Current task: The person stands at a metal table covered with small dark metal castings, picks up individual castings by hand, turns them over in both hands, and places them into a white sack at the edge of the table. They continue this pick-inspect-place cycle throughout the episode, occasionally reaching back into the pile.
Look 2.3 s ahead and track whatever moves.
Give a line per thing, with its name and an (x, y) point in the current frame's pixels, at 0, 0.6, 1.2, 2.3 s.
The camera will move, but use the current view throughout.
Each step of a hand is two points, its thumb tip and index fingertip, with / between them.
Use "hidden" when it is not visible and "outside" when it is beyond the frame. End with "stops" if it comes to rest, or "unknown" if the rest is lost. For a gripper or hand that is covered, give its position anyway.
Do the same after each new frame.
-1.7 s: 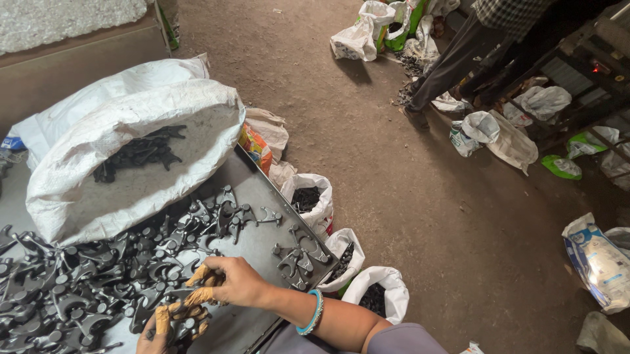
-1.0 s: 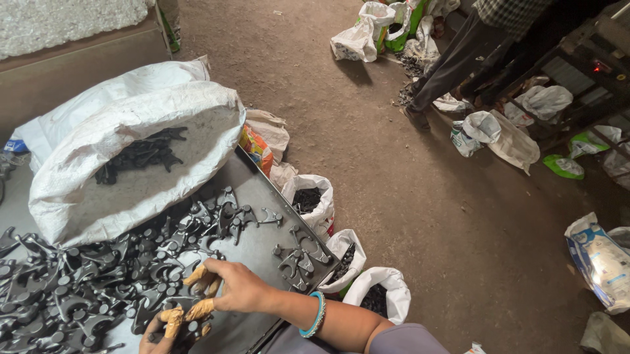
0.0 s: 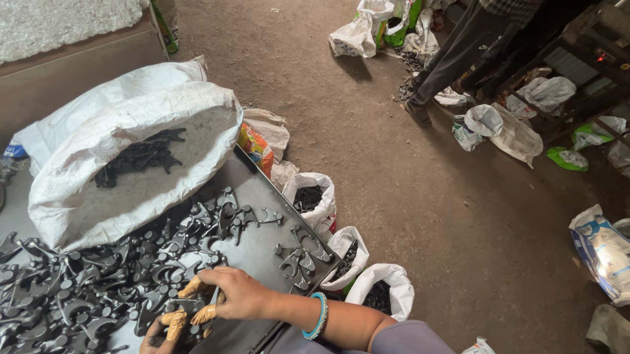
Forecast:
dark forked metal casting: (187, 306) (188, 315) (191, 346) hidden
bunch of dark metal castings: (187, 336) (188, 337) (190, 352) hidden
right hand: (202, 313)/(195, 287) (202, 317)/(196, 296) (203, 317)/(195, 303) (230, 301)/(200, 279)

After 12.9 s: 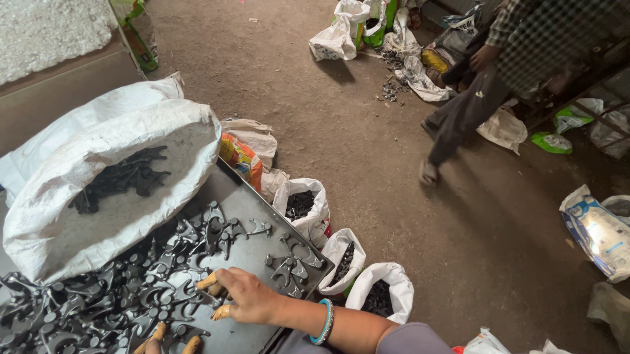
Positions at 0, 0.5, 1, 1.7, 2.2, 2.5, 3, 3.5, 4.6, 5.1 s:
bunch of dark metal castings: (173, 344) outside (197, 308) (185, 336) (191, 332) (198, 331) (233, 328) (222, 345) (190, 345) (218, 339)
dark forked metal casting: (219, 292) (222, 300) (208, 262) hidden hidden hidden hidden hidden hidden hidden
dark forked metal casting: hidden hidden hidden (167, 262) (169, 250) (215, 284) (239, 291) (221, 344) hidden hidden
dark forked metal casting: hidden hidden hidden hidden hidden hidden hidden hidden (213, 279) (250, 293)
left hand: (209, 329)/(183, 318) (174, 339)/(159, 332) (176, 294)/(182, 276) (176, 321)/(176, 310) (181, 312)/(185, 302) (191, 310)/(191, 296) (222, 309)/(226, 302) (200, 325)/(219, 315) (209, 325)/(197, 325) (234, 326)/(226, 314)
right hand: (222, 310)/(207, 283) (215, 315)/(203, 302) (223, 245)/(209, 251) (178, 272)/(152, 258) (179, 249)/(166, 239) (225, 270)/(219, 246) (251, 271)/(245, 277) (235, 299)/(222, 283) (216, 296)/(200, 276) (262, 286)/(244, 263)

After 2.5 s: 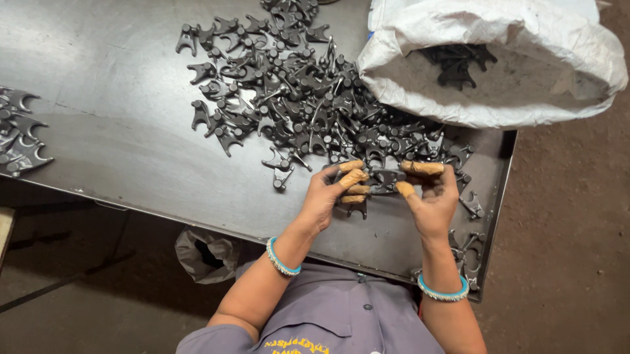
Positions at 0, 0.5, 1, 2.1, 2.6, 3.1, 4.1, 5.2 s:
bunch of dark metal castings: (342, 189) (350, 211) (341, 214) (323, 185) (340, 206) (348, 223) (350, 227) hidden
dark forked metal casting: (383, 181) (378, 200) (341, 213) hidden hidden hidden hidden hidden
dark forked metal casting: hidden hidden hidden (381, 175) (386, 212) (386, 215) (356, 224) hidden
left hand: (355, 175)/(361, 166) (360, 195)/(364, 194) (346, 188)/(358, 197) (342, 191)/(336, 181) (356, 214)/(359, 201) (368, 217)/(371, 216) (354, 193)/(371, 217) (393, 121)/(394, 106)
right hand: (399, 183)/(418, 166) (400, 200)/(390, 196) (380, 204)/(388, 186) (369, 185)/(379, 163) (400, 220)/(406, 192) (398, 224)/(400, 197) (368, 240)/(377, 215) (376, 218)/(390, 208)

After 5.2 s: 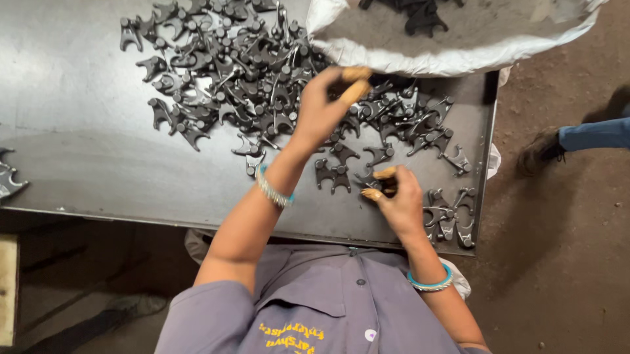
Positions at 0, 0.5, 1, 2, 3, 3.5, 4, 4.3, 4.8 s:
dark forked metal casting: (368, 181) (374, 184) (374, 184) (298, 180) hidden hidden hidden hidden hidden
dark forked metal casting: (380, 153) (380, 153) (380, 153) (382, 162) (349, 194) (319, 183) (340, 190) (341, 191) hidden
dark forked metal casting: (340, 178) (340, 178) (340, 178) (340, 178) (340, 178) (349, 173) (384, 191) (387, 187) (321, 196)
dark forked metal casting: (323, 171) (323, 171) (323, 171) (323, 171) (323, 171) (323, 171) (323, 171) (323, 171) (357, 173)
left hand: (363, 86)/(363, 70) (349, 191)/(350, 171) (353, 186)/(355, 179) (321, 182)/(317, 170) (342, 172)/(356, 177) (333, 174)/(337, 160) (354, 184)/(357, 172) (356, 183)/(361, 176) (333, 166)/(353, 171)
right hand: (367, 190)/(380, 177) (393, 181)/(385, 172) (393, 181)/(379, 176) (386, 172)/(391, 151) (378, 193)/(376, 180) (364, 183)/(374, 163) (413, 202)/(417, 174) (416, 199)/(417, 172) (370, 183)/(378, 158)

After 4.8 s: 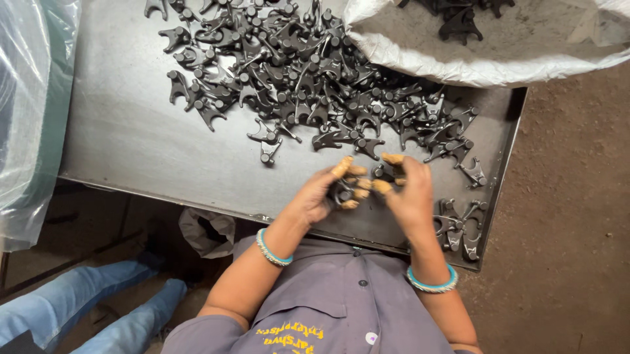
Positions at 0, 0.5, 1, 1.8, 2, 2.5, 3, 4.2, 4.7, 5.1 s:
dark forked metal casting: (342, 192) (336, 183) (356, 204) hidden hidden hidden hidden hidden hidden hidden
dark forked metal casting: (384, 173) (396, 182) (364, 191) hidden hidden hidden hidden hidden hidden hidden
dark forked metal casting: (369, 147) (369, 147) (369, 147) (365, 165) (397, 172) (392, 190) (345, 178) hidden hidden hidden
dark forked metal casting: hidden hidden hidden hidden hidden hidden hidden (386, 187) (396, 190) (385, 200)
dark forked metal casting: (328, 141) (328, 141) (328, 141) (328, 141) (328, 141) (328, 141) (328, 141) (329, 155) (354, 175) hidden
left hand: (343, 163)/(362, 170) (339, 158)/(355, 163) (354, 170)/(375, 182) (436, 52)/(433, 20) (383, 130)/(380, 95) (370, 185)/(372, 179) (358, 161)/(363, 167) (333, 155)/(323, 140) (355, 172)/(359, 168) (361, 176)/(375, 184)
right hand: (378, 184)/(390, 161) (399, 198)/(408, 174) (381, 195)/(380, 173) (367, 174)/(364, 155) (386, 184)/(396, 164) (409, 194)/(412, 174) (394, 163)/(407, 144) (372, 194)/(387, 170) (383, 199)/(396, 182) (391, 202)/(394, 182)

